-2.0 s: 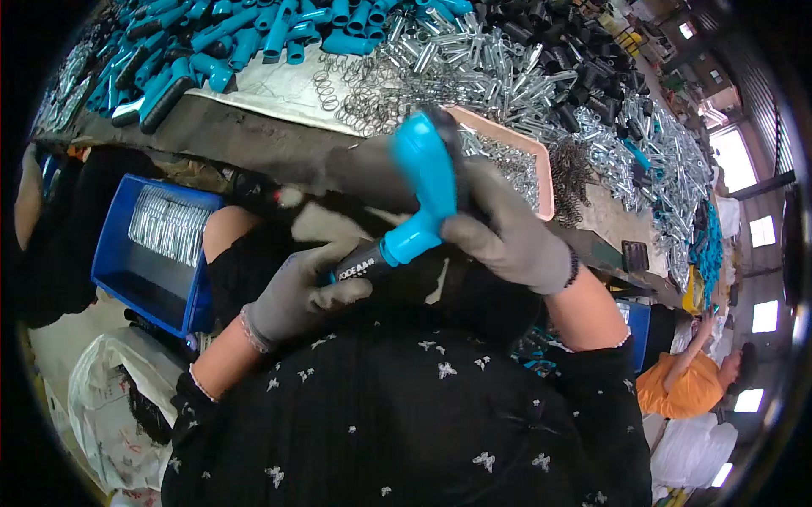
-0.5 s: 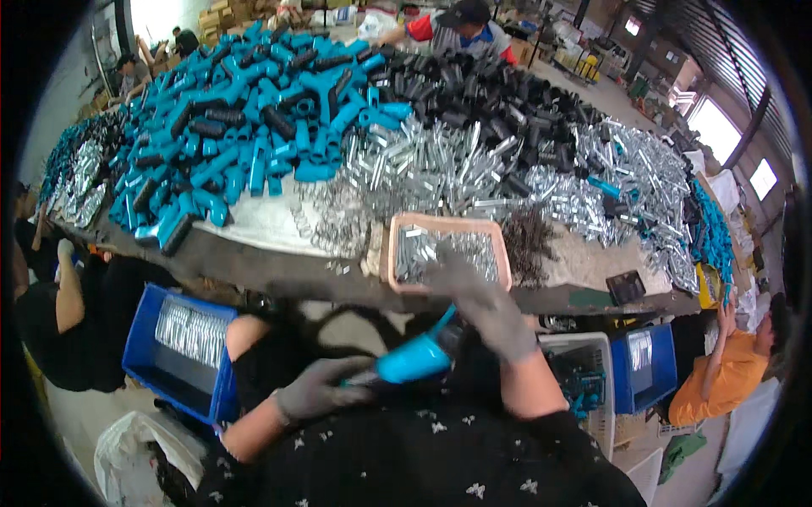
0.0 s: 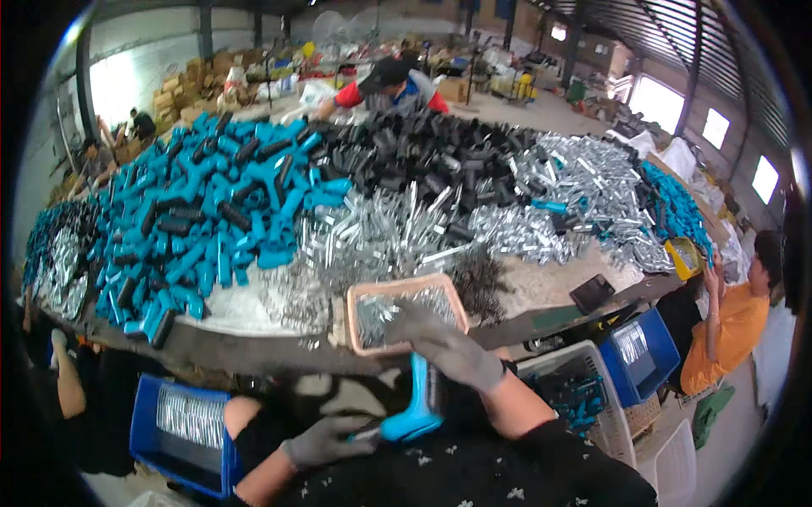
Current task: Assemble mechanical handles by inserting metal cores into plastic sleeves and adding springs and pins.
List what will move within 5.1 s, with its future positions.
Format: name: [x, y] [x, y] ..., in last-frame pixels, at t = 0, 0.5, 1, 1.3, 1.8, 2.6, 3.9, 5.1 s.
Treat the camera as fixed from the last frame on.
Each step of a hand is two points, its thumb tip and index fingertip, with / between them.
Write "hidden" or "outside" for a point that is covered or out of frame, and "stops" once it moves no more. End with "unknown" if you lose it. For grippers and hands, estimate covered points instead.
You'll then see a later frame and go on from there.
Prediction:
teal and black angled handle assembly: [406, 422] [357, 387] [253, 420] [257, 414] [257, 415] [273, 426] [281, 425] [382, 389]
small metal end insert: hidden hidden hidden hidden [491, 264] [373, 407] [397, 404] hidden
left hand: [371, 445]/[379, 426] [359, 413]/[363, 408] [262, 410]/[290, 408] [275, 407]/[292, 395] [288, 402]/[299, 382] [319, 424]/[323, 404] [324, 421]/[330, 404] [355, 413]/[349, 404]
right hand: [411, 346]/[391, 339] [416, 417]/[394, 406] [523, 252]/[533, 229] [517, 241]/[528, 223] [488, 275]/[486, 255] [380, 406]/[371, 396] [387, 415]/[388, 401] [407, 372]/[391, 381]

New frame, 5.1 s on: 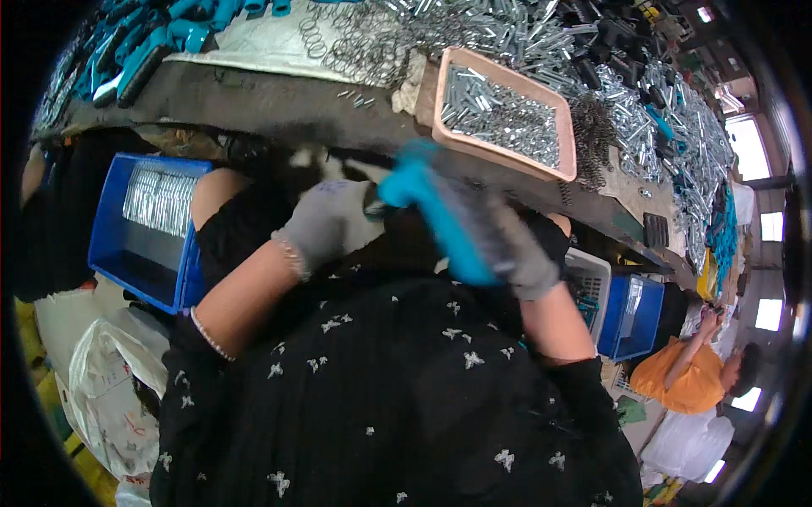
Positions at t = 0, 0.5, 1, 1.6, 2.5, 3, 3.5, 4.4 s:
teal and black angled handle assembly: [425, 203] [435, 232] [428, 228] [425, 231] [414, 235] [406, 237] [505, 238] [599, 295]
left hand: [373, 222]/[368, 207] [358, 207]/[351, 182] [360, 209]/[352, 184] [360, 210]/[354, 186] [425, 217]/[419, 211] [385, 242]/[377, 235] outside [411, 216]/[413, 206]
right hand: [478, 195]/[445, 196] [450, 239]/[456, 233] [439, 234]/[445, 231] [437, 236]/[447, 235] [383, 238]/[389, 235] [431, 260]/[433, 248] [525, 329]/[512, 285] [601, 297]/[609, 290]

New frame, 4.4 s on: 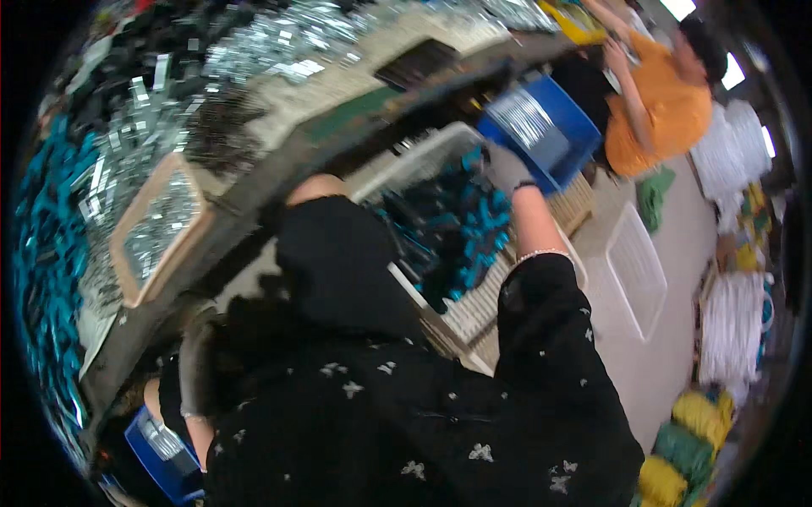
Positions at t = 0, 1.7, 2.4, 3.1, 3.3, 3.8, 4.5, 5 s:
slotted metal tube: hidden [72, 287] [199, 372] [190, 389] [186, 377] [203, 400] [160, 418] [144, 423]
wide wire coil spring: hidden hidden [94, 189] [133, 247] [175, 344] hidden hidden hidden
left hand: [209, 334]/[214, 319] [68, 293]/[68, 266] [213, 378]/[197, 362] [180, 405]/[185, 392] [174, 396]/[180, 378] [203, 411]/[197, 387] [168, 424]/[171, 421] [156, 425]/[157, 424]
right hand: [482, 165]/[485, 148] [145, 152]/[130, 143] [98, 195]/[99, 182] [136, 272]/[139, 249] [186, 344]/[172, 325] [177, 396]/[186, 381] [210, 323]/[208, 314] [216, 324]/[214, 319]

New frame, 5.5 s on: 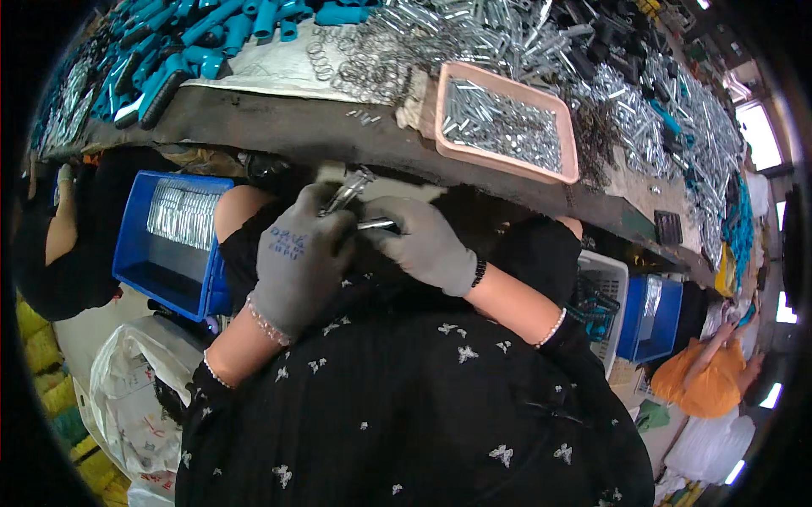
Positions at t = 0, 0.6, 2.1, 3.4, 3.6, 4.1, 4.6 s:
slotted metal tube: [345, 194] [406, 253] [378, 248] [322, 242] [345, 247] [377, 286] hidden
metal core with thin rod: [377, 224] [475, 237] [399, 236] [341, 219] [372, 224] hidden hidden
teal plastic sleeve: hidden hidden hidden outside [488, 156] [447, 259] [430, 259]
left hand: [346, 237]/[348, 222] [389, 273]/[392, 249] [356, 261]/[354, 248] [306, 264]/[310, 247] [324, 251]/[328, 248] [388, 263]/[389, 262] [415, 246]/[415, 243]
right hand: [366, 242]/[361, 215] [473, 240]/[478, 236] [416, 224]/[411, 224] outside [510, 128]/[503, 98] [467, 248]/[467, 237] [437, 247]/[437, 241]

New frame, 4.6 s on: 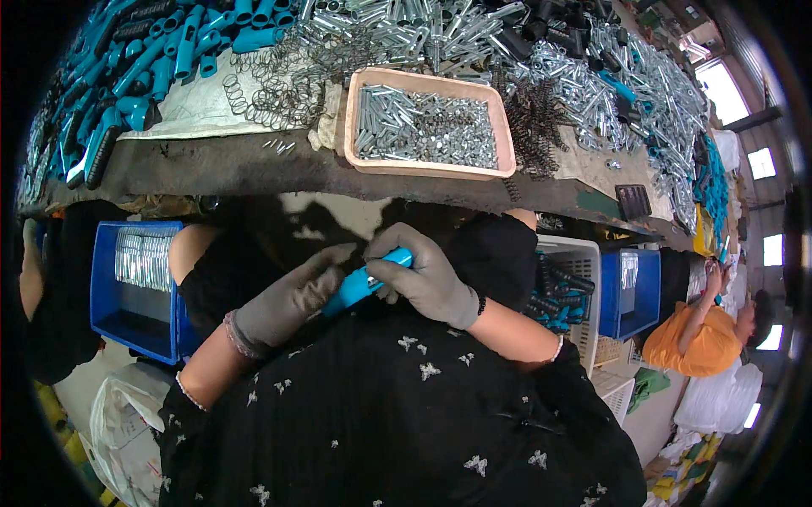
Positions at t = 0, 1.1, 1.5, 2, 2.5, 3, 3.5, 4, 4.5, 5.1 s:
slotted metal tube: hidden [287, 320] hidden hidden hidden hidden [286, 324] [294, 320] [320, 298] [325, 305]
teal plastic sleeve: [367, 280] [324, 249] [317, 256] [321, 259] [344, 273] [354, 278] [328, 253] [334, 240] [345, 208] [338, 226]
metal pin: hidden [418, 90] [323, 250] [335, 267] [347, 282] hidden hidden hidden hidden hidden
small metal rivet: hidden hidden hidden hidden hidden hidden hidden [434, 133] [448, 150] [339, 247]
left hand: [345, 272]/[351, 265] [311, 271]/[332, 254] [310, 274]/[329, 261] [317, 287]/[336, 262] [332, 306]/[344, 270] [345, 313]/[357, 278] [308, 287]/[330, 248] [317, 274]/[342, 238] [318, 225]/[356, 202] [328, 260]/[341, 214]
right hand: [372, 267]/[373, 260] [426, 94]/[417, 80] [340, 244]/[333, 217] [339, 275]/[322, 269] [361, 254]/[339, 236] [363, 299]/[354, 262] [480, 128]/[477, 125] [438, 138]/[440, 124] [456, 150]/[455, 142] [342, 249]/[358, 233]

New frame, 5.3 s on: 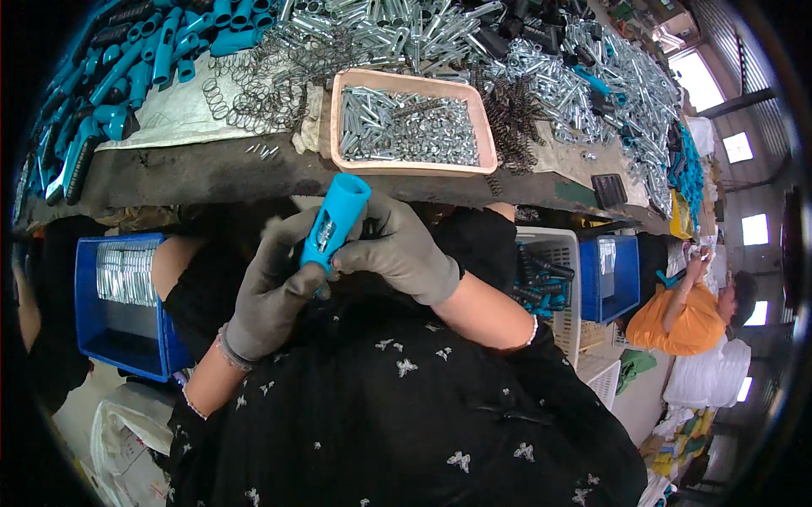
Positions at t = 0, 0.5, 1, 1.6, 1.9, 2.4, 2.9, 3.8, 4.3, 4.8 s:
slotted metal tube: hidden hidden hidden [288, 318] [278, 326] [284, 329] [273, 269] hidden hidden hidden
teal plastic sleeve: [332, 226] [331, 244] [300, 239] [288, 229] [275, 233] [294, 249] [228, 191] [332, 243] [349, 278] [361, 257]
small metal rivet: hidden hidden [458, 110] [331, 207] [294, 227] hidden hidden hidden hidden hidden
black grip sleeve: [490, 44] [490, 44] [490, 44] [490, 44] [490, 44] [490, 44] [490, 44] [435, 157] [356, 253] [366, 239]
left hand: [317, 270]/[321, 217] [317, 268]/[335, 241] [285, 238]/[316, 238] [252, 220]/[311, 220] [245, 221]/[289, 229] [258, 237]/[311, 250] [201, 192]/[238, 183] [320, 246]/[343, 251] [334, 275]/[359, 275] [367, 254]/[371, 235]
right hand: [331, 256]/[340, 238] [325, 284]/[322, 266] [459, 112]/[465, 105] [345, 211]/[332, 196] [302, 240]/[301, 226] [295, 271]/[289, 235] [277, 301]/[292, 277] [449, 167]/[438, 121] [378, 262]/[371, 201] [489, 186]/[511, 169]

